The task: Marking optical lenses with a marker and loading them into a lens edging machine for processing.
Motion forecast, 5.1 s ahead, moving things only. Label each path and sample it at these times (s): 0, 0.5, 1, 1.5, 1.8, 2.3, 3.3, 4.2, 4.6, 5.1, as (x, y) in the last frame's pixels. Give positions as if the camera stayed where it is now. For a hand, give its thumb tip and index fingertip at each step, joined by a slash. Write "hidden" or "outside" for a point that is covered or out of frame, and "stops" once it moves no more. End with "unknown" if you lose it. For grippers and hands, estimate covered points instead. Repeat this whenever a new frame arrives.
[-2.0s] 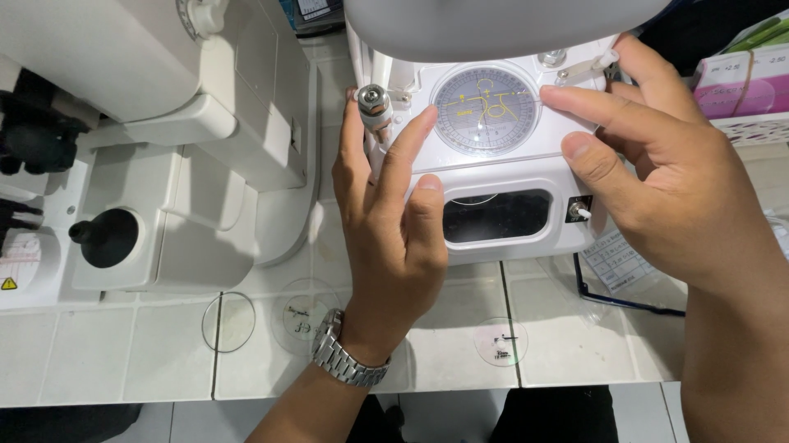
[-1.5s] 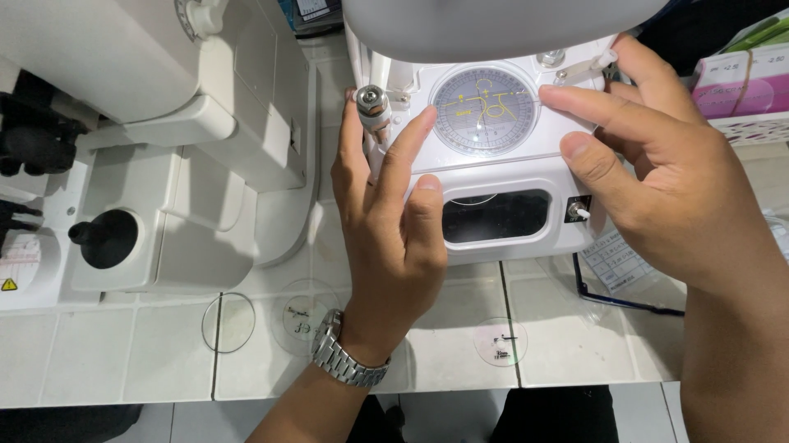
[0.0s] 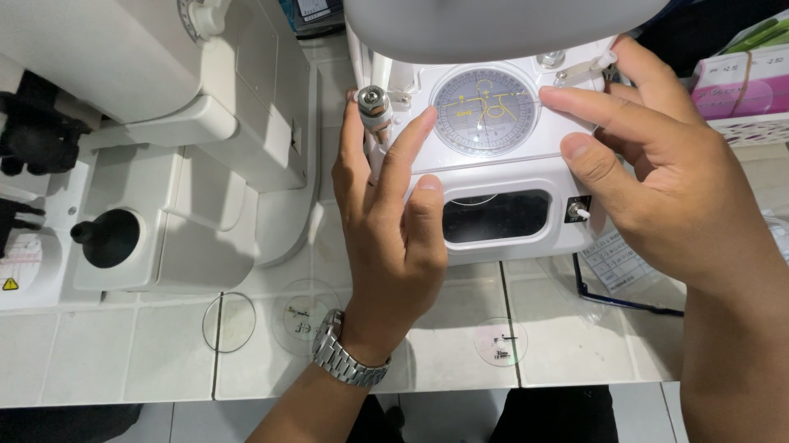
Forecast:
clear unmarked lens: (228, 322) (228, 322) (228, 322) (228, 322) (228, 322) (228, 322) (235, 340) (278, 428) (320, 417) outside
large round lens with black writing: (304, 319) (304, 319) (304, 319) (304, 319) (306, 322) (310, 327) (335, 325) hidden hidden (356, 314)
left hand: (420, 185)/(428, 119) (422, 183)/(428, 120) (420, 184)/(425, 118) (404, 218)/(390, 144) (320, 346)/(297, 290) (334, 346)/(285, 286) (252, 361)/(211, 319) outside/(168, 422) outside/(275, 409) outside
right hand: (572, 142)/(555, 100) (572, 142)/(555, 100) (575, 141)/(558, 100) (653, 132)/(621, 97) outside/(768, 72) (501, 365)/(493, 316) (333, 344)/(321, 320) (327, 426)/(319, 377) (376, 409)/(340, 386) (401, 402)/(393, 383)

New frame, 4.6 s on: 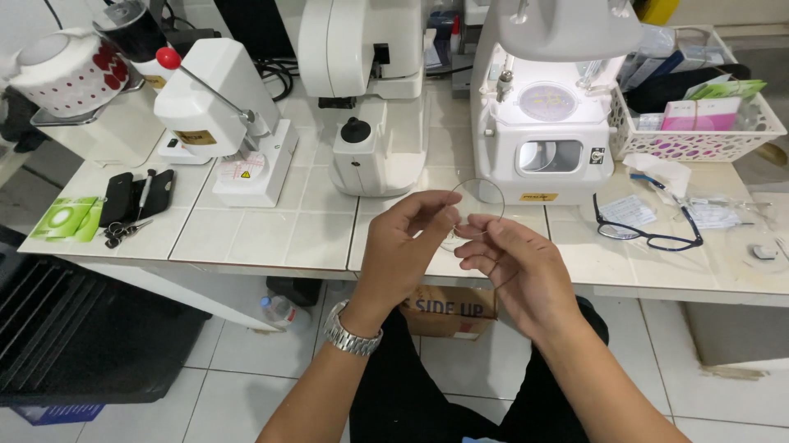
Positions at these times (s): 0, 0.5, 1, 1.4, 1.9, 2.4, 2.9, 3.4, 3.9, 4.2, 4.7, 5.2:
clear unmarked lens: (477, 204) (489, 212) (457, 226) (381, 235) (392, 231) (392, 231) (392, 231) hidden hidden hidden hidden hidden
left hand: (457, 212)/(457, 195) (498, 236)/(482, 172) (455, 256)/(447, 200) (378, 257)/(369, 220) unknown
right hand: (494, 227)/(470, 221) (505, 230)/(498, 227) (477, 249)/(471, 234) (703, 312)/(693, 298) outside outside outside outside outside outside outside outside

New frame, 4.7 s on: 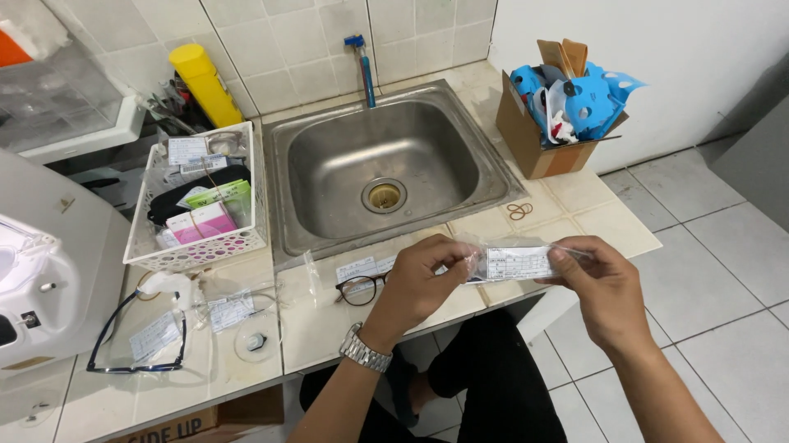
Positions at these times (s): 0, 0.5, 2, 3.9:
clear plastic bag with paper label: (513, 262) (558, 230) (510, 227) hidden
thin wire-frame eyeglasses: hidden (434, 231) (489, 230) hidden
left hand: (472, 261)/(483, 258) (390, 233)/(395, 241) (452, 215)/(452, 213) outside
right hand: (554, 254)/(551, 252) (603, 230)/(600, 231) (531, 221)/(521, 203) outside

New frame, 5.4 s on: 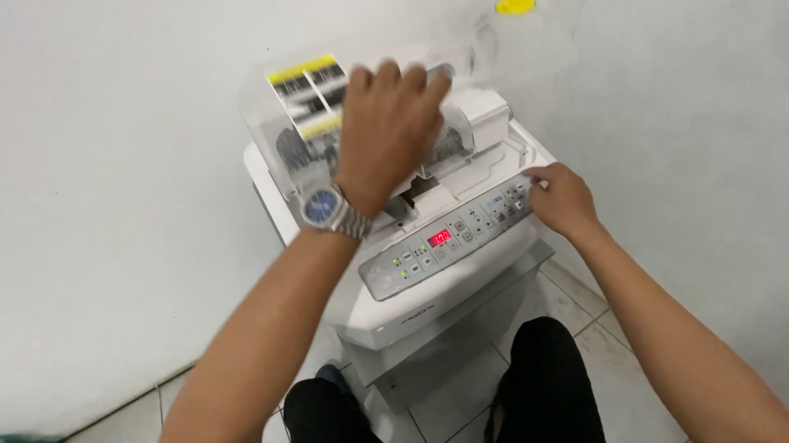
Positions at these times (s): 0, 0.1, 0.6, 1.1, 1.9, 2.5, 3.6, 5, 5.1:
large transparent edger lid: (394, 98) (383, 93) (350, 77) (327, 66) (327, 66) hidden hidden hidden hidden
small transparent chamber cover: (446, 138) (446, 138) (430, 81) (412, 96) (412, 96) (412, 96) hidden hidden hidden
lens with gray holder block: hidden hidden hidden (441, 148) (471, 166) (472, 188) (426, 178) (436, 187) (435, 186)
right hand: (540, 185)/(525, 172) (509, 175)/(503, 149) (464, 94)/(471, 52) (438, 151)/(444, 158) (478, 165)/(478, 161) (471, 186)/(476, 173) (432, 178)/(445, 169) (442, 185)/(451, 175) (440, 185)/(449, 175)

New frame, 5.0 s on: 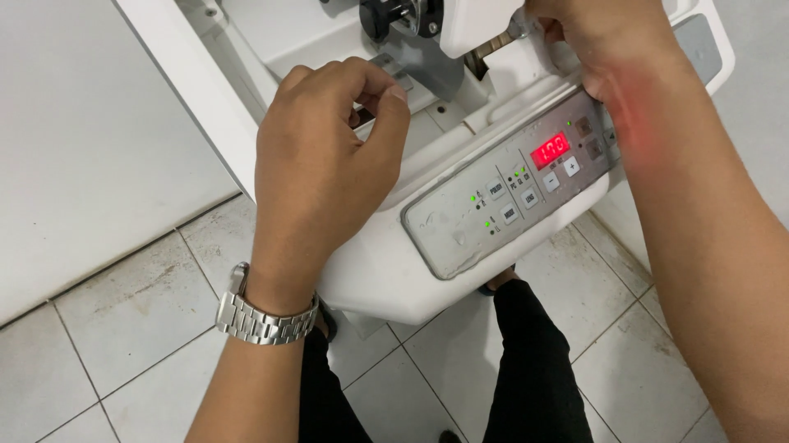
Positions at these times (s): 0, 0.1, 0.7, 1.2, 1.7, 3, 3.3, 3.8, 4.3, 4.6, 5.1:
right hand: (542, 24)/(579, 1) (540, 24)/(574, 1) (538, 20)/outside (534, 15)/(541, 3) (533, 21)/outside (527, 15)/(568, 1) (535, 20)/(571, 0) (527, 19)/(547, 4) (535, 9)/outside (540, 19)/(542, 4) (535, 9)/outside

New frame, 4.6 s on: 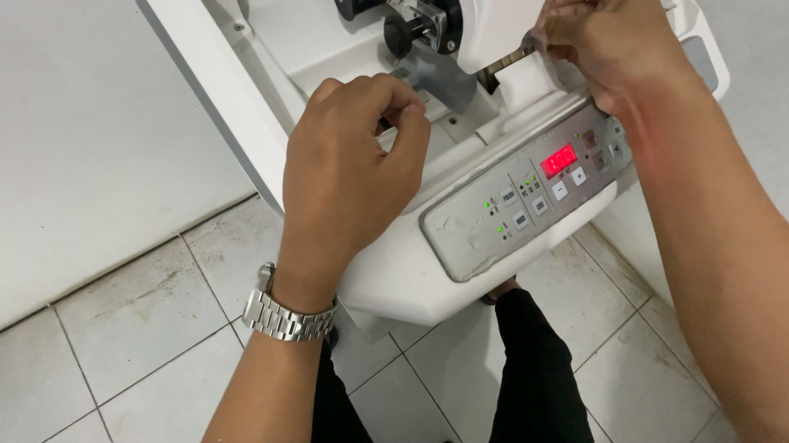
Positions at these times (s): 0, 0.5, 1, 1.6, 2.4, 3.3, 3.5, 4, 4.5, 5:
lens with gray holder block: (538, 41) (536, 41) (537, 42) (535, 42) (534, 41) (536, 40) (535, 41) (534, 41) (533, 42) (577, 9)
left hand: (405, 114)/(416, 133) (405, 116)/(417, 130) (407, 116)/(419, 129) (407, 118)/(421, 130) (409, 117)/(421, 130) (408, 117)/(421, 130) (408, 118)/(422, 128) (408, 118)/(422, 129) (410, 120)/(423, 130) (506, 169)/(529, 148)
right hand: (547, 38)/(550, 24) (542, 29)/(561, 19) (544, 29)/(580, 22) (545, 32)/(563, 18) (547, 37)/(557, 33) (545, 39)/(547, 20) (546, 37)/(531, 10) (547, 35)/(543, 22) (541, 37)/(523, 17) (582, 5)/outside

